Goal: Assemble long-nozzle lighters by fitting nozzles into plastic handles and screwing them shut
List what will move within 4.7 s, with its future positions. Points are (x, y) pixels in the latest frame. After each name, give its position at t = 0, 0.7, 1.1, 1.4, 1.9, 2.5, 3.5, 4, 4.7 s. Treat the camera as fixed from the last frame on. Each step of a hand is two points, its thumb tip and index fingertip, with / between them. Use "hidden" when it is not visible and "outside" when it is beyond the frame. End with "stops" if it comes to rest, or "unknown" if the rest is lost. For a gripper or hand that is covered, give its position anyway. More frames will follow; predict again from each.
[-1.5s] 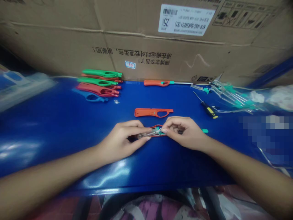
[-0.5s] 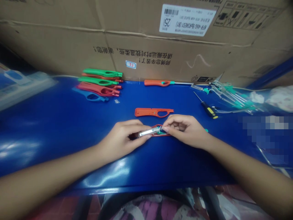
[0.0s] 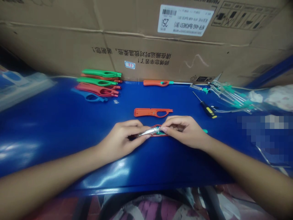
clear lighter fuel tank: (147, 132) (148, 131) (142, 128) (141, 132) (142, 133) (142, 132) (144, 130) (144, 130) (146, 132)
left hand: (147, 136)/(155, 129) (148, 136)/(156, 129) (144, 132)/(147, 127) (142, 136)/(145, 134) (143, 134)/(146, 135) (142, 135)/(145, 135) (145, 140)/(157, 135) (145, 139)/(157, 134) (145, 136)/(151, 130)
right hand: (162, 129)/(160, 132) (162, 129)/(161, 132) (164, 126)/(163, 130) (165, 125)/(163, 130) (165, 133)/(157, 130) (161, 145)/(149, 135) (166, 133)/(165, 134) (166, 132)/(164, 135) (163, 146)/(152, 132)

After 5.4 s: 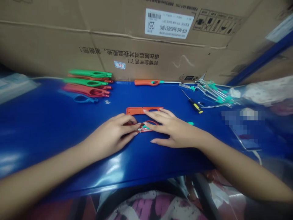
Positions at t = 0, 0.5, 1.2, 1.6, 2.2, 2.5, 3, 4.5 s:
orange handle cover half: (144, 111) (144, 111) (153, 105) (147, 110) (146, 125) stops
teal nozzle collar: (190, 123) hidden hidden hidden hidden hidden hidden (193, 118)
left hand: (137, 132)/(143, 129) (140, 133)/(146, 127) (136, 132)/(136, 132) (135, 129)/(138, 118) (136, 134)/(141, 122) (137, 134)/(141, 126) stops
right hand: (154, 141)/(144, 126) (157, 115)/(149, 107) (161, 112)/(163, 113) (159, 110)/(157, 106) (159, 124)/(153, 116) (158, 131)/(153, 122) (159, 131)/(153, 124) (156, 128)/(154, 126)

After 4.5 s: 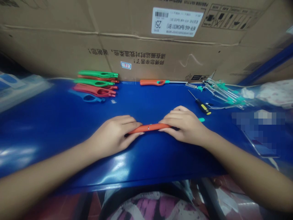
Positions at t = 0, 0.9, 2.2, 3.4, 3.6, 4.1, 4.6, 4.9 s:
orange lighter body with long metal nozzle: (150, 128) (148, 125) (147, 120) (142, 123) (138, 118) (141, 123) (141, 123) (141, 126)
orange handle cover half: (150, 126) (148, 123) (147, 119) (142, 122) (138, 117) (141, 122) (141, 122) (141, 125)
teal nozzle collar: (201, 120) (199, 121) (206, 116) (184, 105) (181, 104) (167, 117) (164, 118) (161, 122)
left hand: (143, 133)/(146, 128) (141, 116)/(145, 119) (140, 126)/(143, 116) (140, 128)/(144, 121) (137, 124)/(140, 116) (140, 127)/(144, 119) (140, 127)/(144, 119) (141, 132)/(146, 122)
right hand: (161, 129)/(159, 127) (159, 130)/(155, 119) (165, 120)/(170, 120) (164, 121)/(161, 113) (178, 109)/(176, 100) (168, 118)/(164, 116) (165, 121)/(162, 115) (163, 124)/(160, 121)

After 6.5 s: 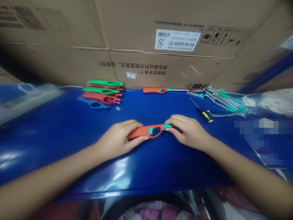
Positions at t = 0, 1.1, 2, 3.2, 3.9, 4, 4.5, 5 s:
orange lighter body with long metal nozzle: (146, 132) (152, 128) (155, 131) (158, 134) stops
orange handle cover half: (146, 131) (152, 127) (155, 130) (158, 135) stops
teal nozzle collar: (168, 126) (176, 126) hidden hidden (181, 130) (181, 130) (181, 130) hidden
black and yellow screwdriver: (205, 115) (205, 115) (205, 115) (205, 115) (197, 109) (196, 108) (191, 104) (172, 127)
left hand: (147, 138)/(145, 131) (145, 134)/(147, 128) (146, 134)/(146, 131) (118, 111)/(118, 110) (123, 111)/(122, 112) (127, 112)/(125, 113) (132, 115)/(133, 112) (133, 115)/(136, 111)
right hand: (167, 129)/(166, 127) (167, 130)/(167, 127) (164, 131)/(162, 129) (166, 128)/(163, 132) (186, 110)/(190, 105) (192, 109)/(199, 104) (186, 106)/(186, 103) (167, 128)/(165, 125)

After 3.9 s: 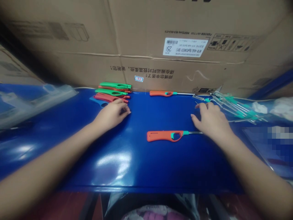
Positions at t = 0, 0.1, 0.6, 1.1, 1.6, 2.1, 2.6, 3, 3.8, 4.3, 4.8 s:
orange lighter body with long metal nozzle: (164, 136) (164, 136) (164, 136) (164, 136) (164, 136) (164, 136) (164, 136) (164, 136) (170, 140) (175, 136) (175, 136)
orange handle cover half: (164, 137) (164, 137) (164, 137) (164, 137) (164, 137) (164, 137) (164, 137) (164, 137) (170, 141) (175, 138) (175, 138)
teal nozzle collar: (186, 133) (186, 133) (186, 133) hidden hidden hidden hidden hidden (193, 136) (193, 134) (194, 131)
black and yellow screwdriver: (203, 113) (202, 112) (197, 108) (177, 129) (176, 129) (175, 129) (173, 130) (179, 119) (187, 100) (193, 110) (193, 106)
small silver screw: hidden hidden (140, 117) (144, 117) (145, 118) (146, 117) (142, 116) (154, 97) (160, 128) (165, 135) (162, 133)
left hand: (130, 112)/(129, 113) (134, 113)/(132, 114) (139, 117)/(140, 114) (140, 116)/(143, 113) (141, 117)/(144, 114) (142, 116)/(144, 114) (143, 114)/(144, 113) (134, 108)/(139, 105) (160, 148)/(164, 135) (167, 145)/(169, 135) (165, 136)/(165, 136)
right hand: (192, 113)/(196, 109) (197, 113)/(205, 108) (191, 109)/(191, 107) (172, 130)/(170, 128) (171, 130)/(168, 127) (171, 130)/(168, 128) (169, 131)/(165, 130) (178, 122)/(172, 117) (183, 99)/(188, 84) (185, 110)/(195, 90) (193, 101)/(203, 82)

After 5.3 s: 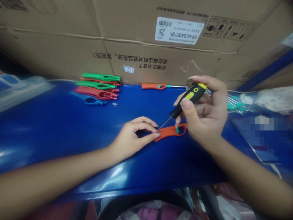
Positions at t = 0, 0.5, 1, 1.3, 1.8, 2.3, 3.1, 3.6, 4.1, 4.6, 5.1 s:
black and yellow screwdriver: (189, 100) (185, 103) (180, 107) (176, 110) (174, 111) (173, 111) (185, 119) (179, 114) (176, 112) (181, 116) (175, 110)
left hand: (159, 134)/(160, 134) (159, 143)/(163, 130) (158, 142)/(163, 131) stops
right hand: (181, 100)/(190, 75) (172, 111)/(183, 80) (170, 118)/(179, 87) (169, 120)/(175, 90) (168, 119)/(168, 92) (175, 113)/(167, 97) (174, 118)/(172, 107) (185, 110)/(173, 96) (170, 120)/(173, 89) (170, 116)/(167, 100) (179, 111)/(169, 89)

